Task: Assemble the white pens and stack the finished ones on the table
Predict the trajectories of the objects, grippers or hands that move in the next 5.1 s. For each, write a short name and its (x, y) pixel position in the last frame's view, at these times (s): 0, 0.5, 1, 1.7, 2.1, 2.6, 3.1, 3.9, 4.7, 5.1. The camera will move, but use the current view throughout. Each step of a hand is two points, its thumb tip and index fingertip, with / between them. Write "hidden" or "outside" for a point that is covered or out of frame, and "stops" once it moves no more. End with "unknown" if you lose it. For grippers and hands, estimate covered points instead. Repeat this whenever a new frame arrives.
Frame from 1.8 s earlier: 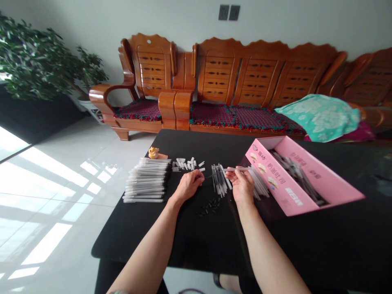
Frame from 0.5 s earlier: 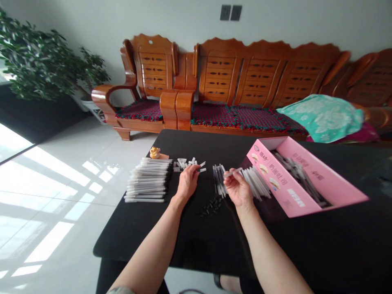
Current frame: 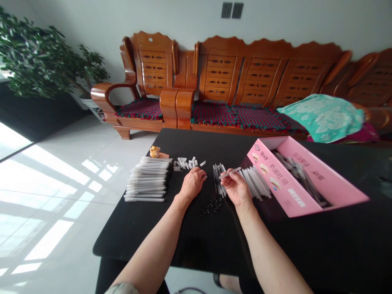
white pen barrel: (230, 172) (228, 174) (225, 174) (222, 174) (225, 173) (227, 172) (228, 172) (225, 174) stops
white pen cap: (205, 172) (208, 174) (209, 175) (208, 176) (206, 173) (202, 175) (198, 176) stops
left hand: (205, 178)/(207, 177) (206, 174)/(204, 173) (210, 177)/(205, 176) (211, 177)/(206, 178) (206, 173)/(202, 174) (207, 184)/(208, 182) (213, 198)/(216, 196) (210, 177)/(207, 177) (213, 179)/(208, 177) (210, 174)/(209, 182)

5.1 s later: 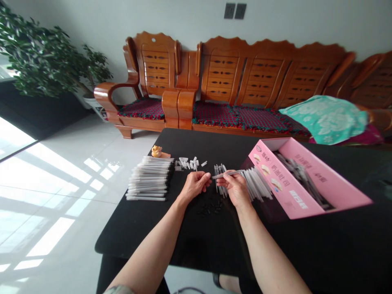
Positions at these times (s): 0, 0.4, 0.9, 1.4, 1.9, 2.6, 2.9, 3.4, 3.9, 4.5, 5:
white pen barrel: (224, 175) (224, 175) (224, 175) (224, 175) (227, 174) (227, 175) (227, 177) (225, 178) (213, 178) stops
white pen cap: (199, 176) (199, 176) (199, 176) (199, 176) (199, 176) (199, 176) (199, 176) (200, 177) (197, 168) (199, 169) (200, 171)
black pen tip: (211, 178) (211, 178) (211, 178) (212, 178) (212, 180) (212, 182) (217, 191) (216, 194) hidden hidden hidden
left hand: (211, 174)/(210, 182) (212, 175)/(211, 179) (212, 175)/(211, 181) (212, 175)/(212, 182) (214, 177)/(212, 184) (192, 172)/(192, 163) (193, 173)/(192, 167) (202, 177)/(200, 175) (196, 164)/(196, 166) (201, 166)/(201, 170) (204, 168)/(203, 176)
right hand: (225, 175)/(226, 174) (225, 175)/(226, 174) (225, 175)/(226, 174) (225, 175)/(226, 174) (225, 175)/(226, 174) (227, 175)/(226, 175) (226, 176)/(226, 178) (223, 178)/(224, 180) (216, 181)/(213, 181) (214, 182)/(212, 182) (215, 181)/(212, 186)

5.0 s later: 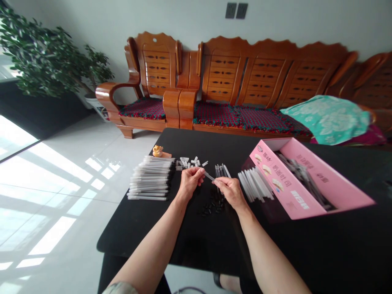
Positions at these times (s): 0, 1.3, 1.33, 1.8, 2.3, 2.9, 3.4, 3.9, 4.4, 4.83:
white pen barrel: (211, 178) (151, 158) (151, 158) (157, 157) (157, 157) hidden hidden hidden hidden hidden
left hand: (206, 168)/(205, 175) (142, 154)/(141, 155) (142, 154)/(141, 156) (141, 156)/(140, 156) (200, 171)/(203, 169) (198, 171)/(200, 170) (221, 189)/(224, 183) (214, 185)/(211, 177) (210, 182)/(205, 178) (202, 179)/(202, 180)
right hand: (216, 181)/(213, 186) (225, 175)/(221, 174) (225, 175)/(221, 174) (226, 174)/(222, 174) (246, 171)/(243, 172) (233, 178)/(234, 181) (236, 172)/(235, 177) (235, 171)/(234, 168) (225, 176)/(224, 171) (229, 174)/(228, 170)

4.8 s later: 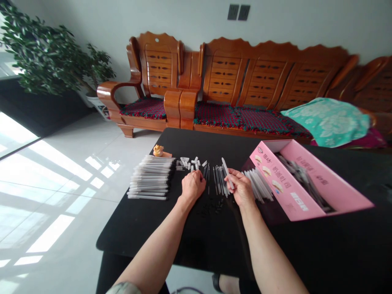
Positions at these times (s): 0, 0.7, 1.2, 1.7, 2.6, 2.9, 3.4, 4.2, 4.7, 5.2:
white pen barrel: (228, 174) (234, 172) (234, 173) (238, 171) (236, 172) (243, 172) (242, 172) (232, 174) stops
thin pen refill: (205, 171) (210, 174) (208, 172) (211, 168) (219, 178) (230, 173) hidden hidden hidden hidden
left hand: (202, 179)/(202, 180) (205, 182)/(205, 181) (204, 181)/(205, 180) (204, 177)/(205, 177) (214, 182)/(216, 181) (205, 170)/(207, 169) (213, 199)/(215, 198) (216, 180)/(216, 177) (215, 179)/(211, 177) (216, 179)/(213, 177)
right hand: (229, 175)/(228, 171) (234, 173)/(234, 169) (234, 173)/(233, 170) (236, 171)/(236, 173) (232, 172)/(233, 173) (242, 171)/(242, 171) (241, 172)/(240, 171) (230, 175)/(230, 173) stops

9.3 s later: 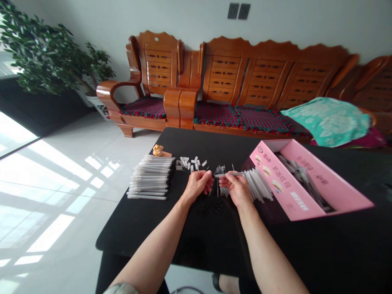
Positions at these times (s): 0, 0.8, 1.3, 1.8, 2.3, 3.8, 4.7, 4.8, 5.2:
white pen barrel: (228, 175) (228, 174) (228, 175) (228, 175) (228, 175) (227, 176) (212, 178) stops
black pen tip: (213, 176) (213, 177) (213, 177) (213, 177) (214, 178) (227, 196) hidden hidden hidden
white pen cap: hidden hidden hidden hidden hidden (189, 166) (199, 166) (199, 167) (201, 171)
left hand: (213, 171)/(213, 181) (216, 176)/(212, 178) (216, 176)/(212, 176) (216, 177)/(212, 176) (216, 176)/(213, 181) (193, 173)/(195, 169) (201, 166)/(201, 165) (202, 167)/(202, 166) (204, 167)/(202, 170)
right hand: (227, 175)/(228, 174) (226, 175)/(227, 174) (226, 175)/(227, 174) (226, 175)/(227, 174) (226, 175)/(227, 174) (226, 177)/(224, 177) (216, 183)/(211, 183) stops

